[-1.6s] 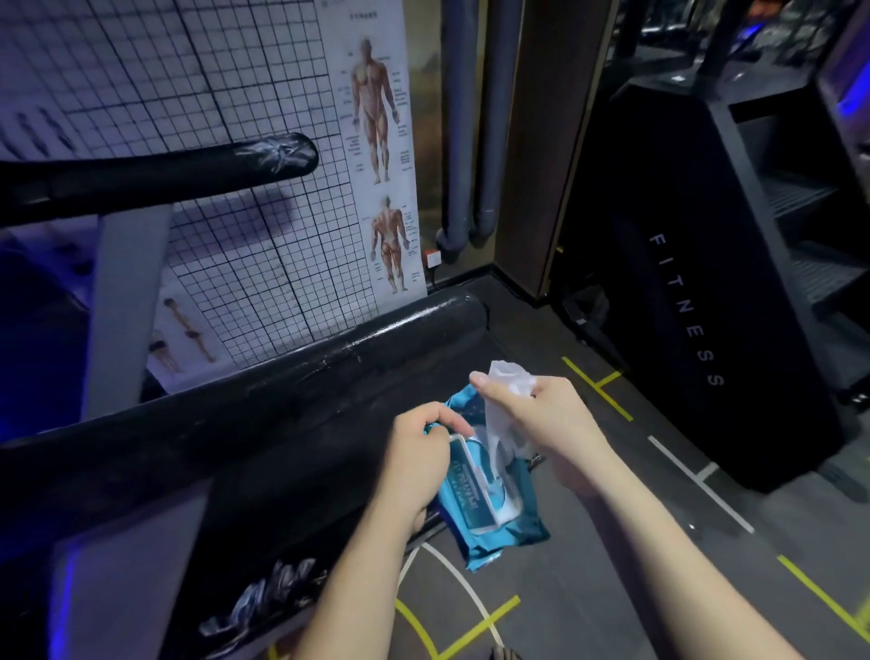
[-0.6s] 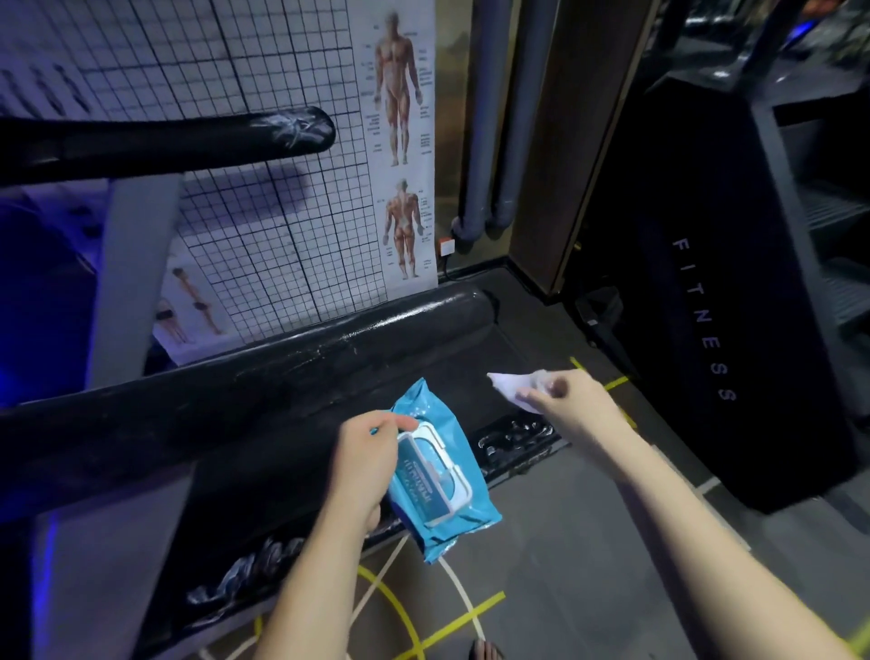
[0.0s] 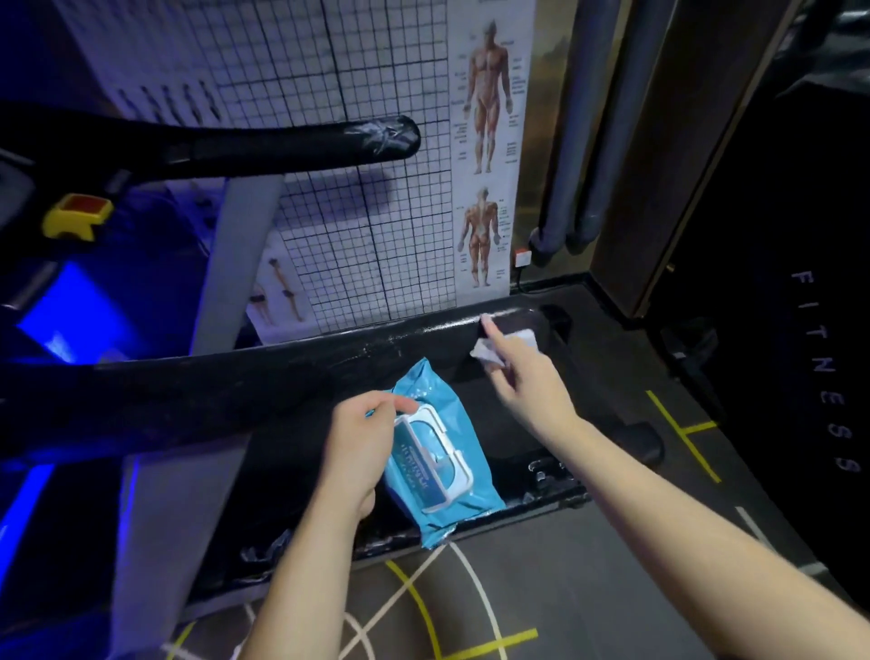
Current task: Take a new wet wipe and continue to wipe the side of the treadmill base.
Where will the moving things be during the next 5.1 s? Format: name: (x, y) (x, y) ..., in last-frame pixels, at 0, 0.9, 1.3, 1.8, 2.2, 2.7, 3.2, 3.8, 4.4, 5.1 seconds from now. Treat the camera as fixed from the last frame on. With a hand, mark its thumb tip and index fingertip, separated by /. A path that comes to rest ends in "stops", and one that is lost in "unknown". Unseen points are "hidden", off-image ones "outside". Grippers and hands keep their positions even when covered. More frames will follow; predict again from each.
teal wet wipe pack: (438, 453) (445, 429) (429, 431) (436, 418) (421, 423) (355, 438) (254, 476) (239, 483) (155, 527) (197, 477)
white wet wipe: (500, 348) (509, 356) (498, 322) (509, 368) (478, 335) (439, 335) (356, 369) (383, 343) (358, 400) (366, 398)
left hand: (389, 411)/(417, 411) (387, 401)/(418, 394) (365, 405)/(398, 397) (376, 393)/(407, 386) (355, 405)/(392, 393) (287, 430)/(319, 412) (167, 489)/(198, 458) (150, 499)/(180, 467) (41, 553)/(76, 522) (108, 481)/(138, 456)
right hand: (490, 361)/(486, 318) (535, 337)/(548, 340) (522, 329)/(509, 270) (523, 344)/(506, 333) (482, 337)/(475, 327) (460, 351)/(422, 333) (390, 389)/(338, 377) (421, 357)/(377, 333) (377, 423)/(326, 412) (410, 404)/(389, 379)

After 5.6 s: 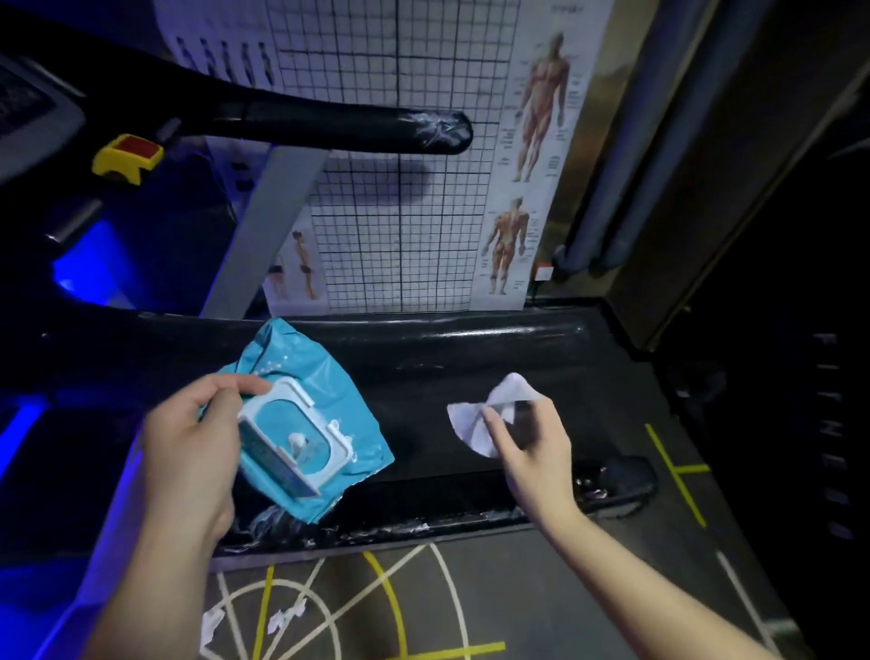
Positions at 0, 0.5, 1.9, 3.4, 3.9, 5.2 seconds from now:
teal wet wipe pack: (307, 422) (285, 440) (149, 463) (47, 248) (10, 243) (34, 253)
white wet wipe: (487, 415) (448, 375) (399, 381) (88, 426) (227, 377) (197, 416)
left hand: (233, 403)/(264, 382) (210, 419)/(243, 401) (41, 464)/(70, 442) outside outside outside
right hand: (491, 413)/(502, 418) (443, 389)/(441, 379) (397, 388)/(399, 382) (105, 458)/(92, 434) (208, 401)/(221, 376) (186, 426)/(181, 429)

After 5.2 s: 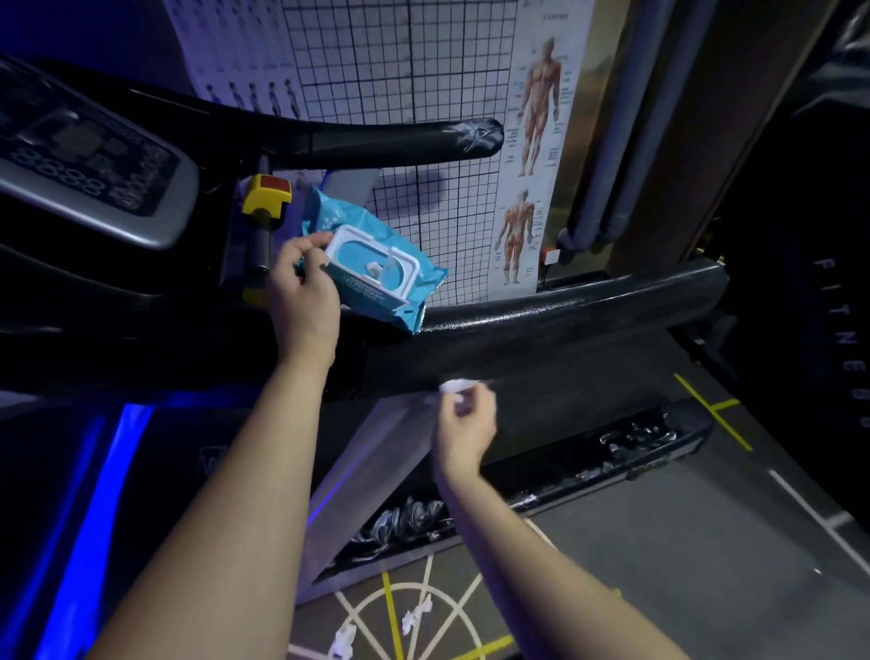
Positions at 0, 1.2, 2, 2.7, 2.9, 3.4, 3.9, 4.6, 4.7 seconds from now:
teal wet wipe pack: (372, 261) (383, 256) (438, 223) (516, 228) (528, 231) (535, 233) (587, 245) (522, 250) (520, 248)
white wet wipe: (458, 389) (512, 338) (483, 372) (587, 373) (697, 287) (625, 360) (709, 281) (651, 313) (627, 368)
left hand: (310, 256)/(330, 237) (324, 247)/(341, 224) (384, 226)/(392, 198) (467, 222)/(477, 200) (479, 228)/(492, 207) (488, 236)/(501, 206) (542, 241)/(559, 216) (481, 255)/(485, 226) (480, 252)/(483, 222)
right hand: (450, 400)/(449, 403) (493, 359)/(492, 348) (493, 380)/(489, 376) (599, 362)/(601, 361) (688, 299)/(684, 295) (633, 333)/(635, 335) (714, 283)/(708, 286) (656, 318)/(652, 325) (630, 349)/(640, 359)

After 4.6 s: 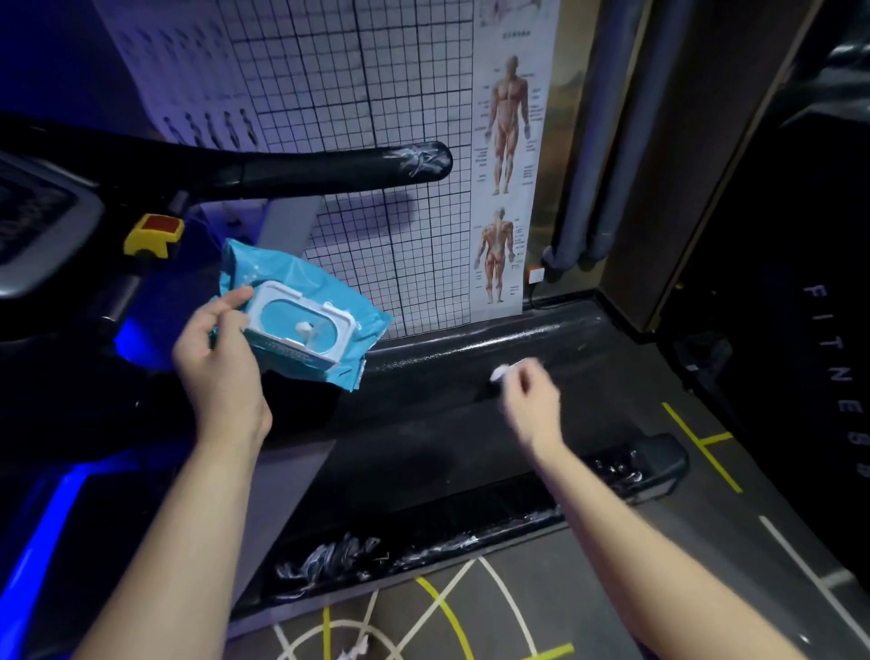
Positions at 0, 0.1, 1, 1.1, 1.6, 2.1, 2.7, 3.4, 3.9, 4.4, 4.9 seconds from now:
teal wet wipe pack: (303, 316) (299, 314) (325, 316) (347, 313) (359, 315) (352, 319) (349, 323) (365, 307) (391, 300) (285, 311) (252, 324)
white wet wipe: (500, 373) (457, 438) (576, 366) (596, 357) (509, 379) (540, 354) (411, 404) (433, 443) (515, 379) (439, 390) (379, 451)
left hand: (241, 325)/(247, 293) (237, 323)/(242, 289) (264, 323)/(273, 291) (285, 319)/(296, 287) (296, 318)/(305, 287) (287, 321)/(297, 289) (286, 326)/(297, 294) (305, 309)/(317, 278) (332, 297)/(347, 269) (221, 321)/(227, 284) (184, 334)/(189, 297)
right hand: (508, 378)/(498, 388) (468, 415)/(468, 430) (597, 347)/(595, 355) (617, 337)/(615, 345) (517, 366)/(515, 380) (545, 340)/(560, 360) (412, 400)/(405, 413) (453, 423)/(460, 446) (516, 387)/(509, 402) (443, 388)/(438, 421) (405, 413)/(412, 445)

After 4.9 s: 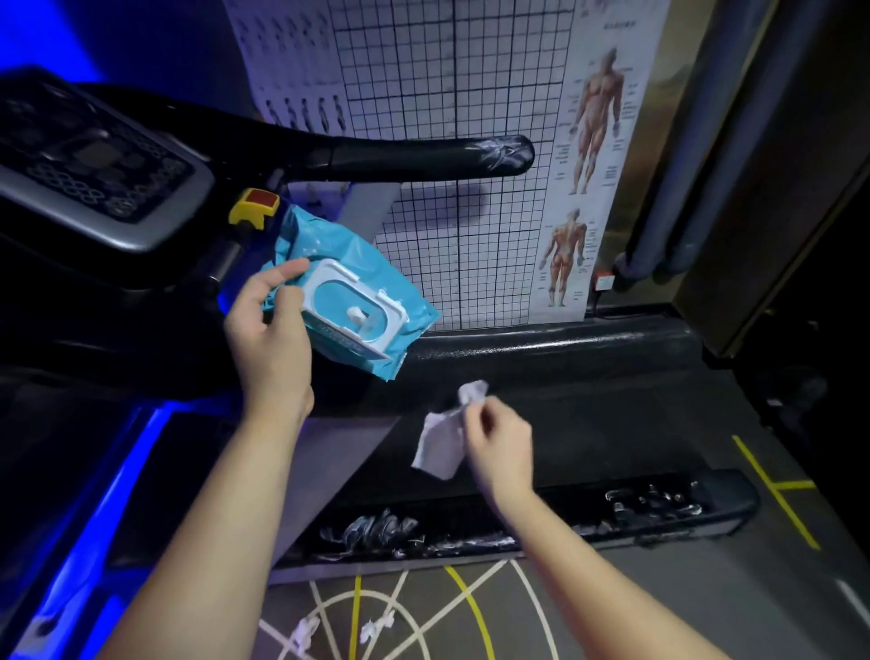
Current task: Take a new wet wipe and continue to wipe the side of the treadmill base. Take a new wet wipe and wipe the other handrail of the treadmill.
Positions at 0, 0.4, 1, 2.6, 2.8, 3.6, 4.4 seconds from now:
teal wet wipe pack: (352, 294) (348, 289) (680, 268) hidden hidden hidden (499, 145)
white wet wipe: (446, 433) (426, 458) (819, 426) hidden hidden hidden (411, 153)
left hand: (294, 297)/(303, 263) (286, 291)/(298, 257) (638, 267)/(636, 236) unknown
right hand: (475, 400)/(478, 433) (444, 437)/(452, 460) (836, 392)/(793, 403) unknown

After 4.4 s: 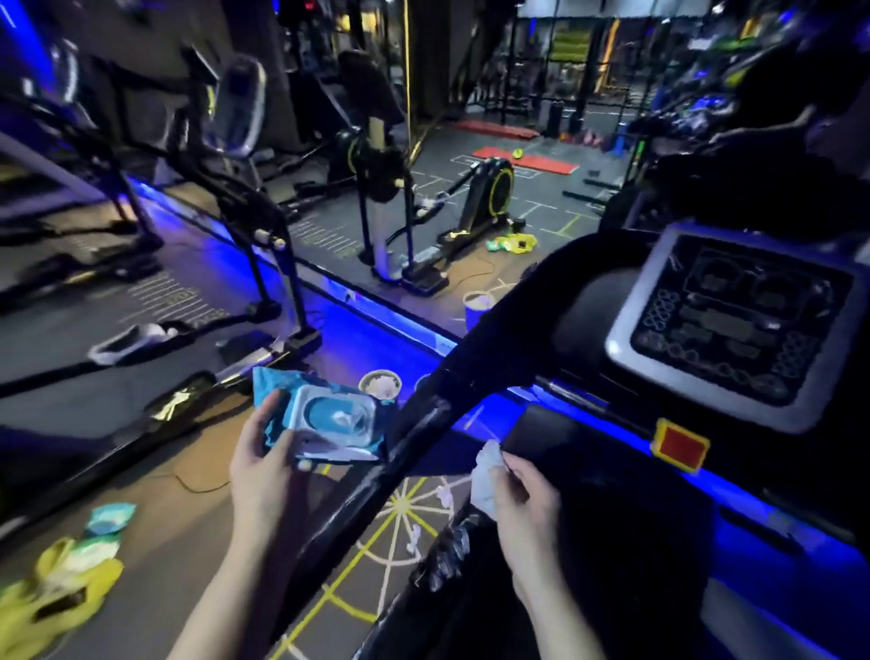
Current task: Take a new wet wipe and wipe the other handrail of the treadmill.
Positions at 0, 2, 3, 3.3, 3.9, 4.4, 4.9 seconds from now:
teal wet wipe pack: (324, 415) (409, 446) (400, 450) (392, 469) (401, 489) (387, 476) (404, 467)
white wet wipe: (487, 478) (475, 407) (458, 392) (454, 397) (446, 405) (454, 443) (436, 432)
left hand: (301, 435)/(284, 394) (419, 459)/(374, 460) (407, 466)/(366, 463) (403, 489)/(360, 487) (410, 507)/(369, 510) (396, 494)/(350, 497) (417, 482)/(369, 490)
right hand: (495, 472)/(488, 460) (496, 411)/(487, 412) (480, 391)/(466, 392) (468, 387)/(457, 392) (463, 398)/(450, 399) (475, 442)/(468, 442) (459, 442)/(447, 443)

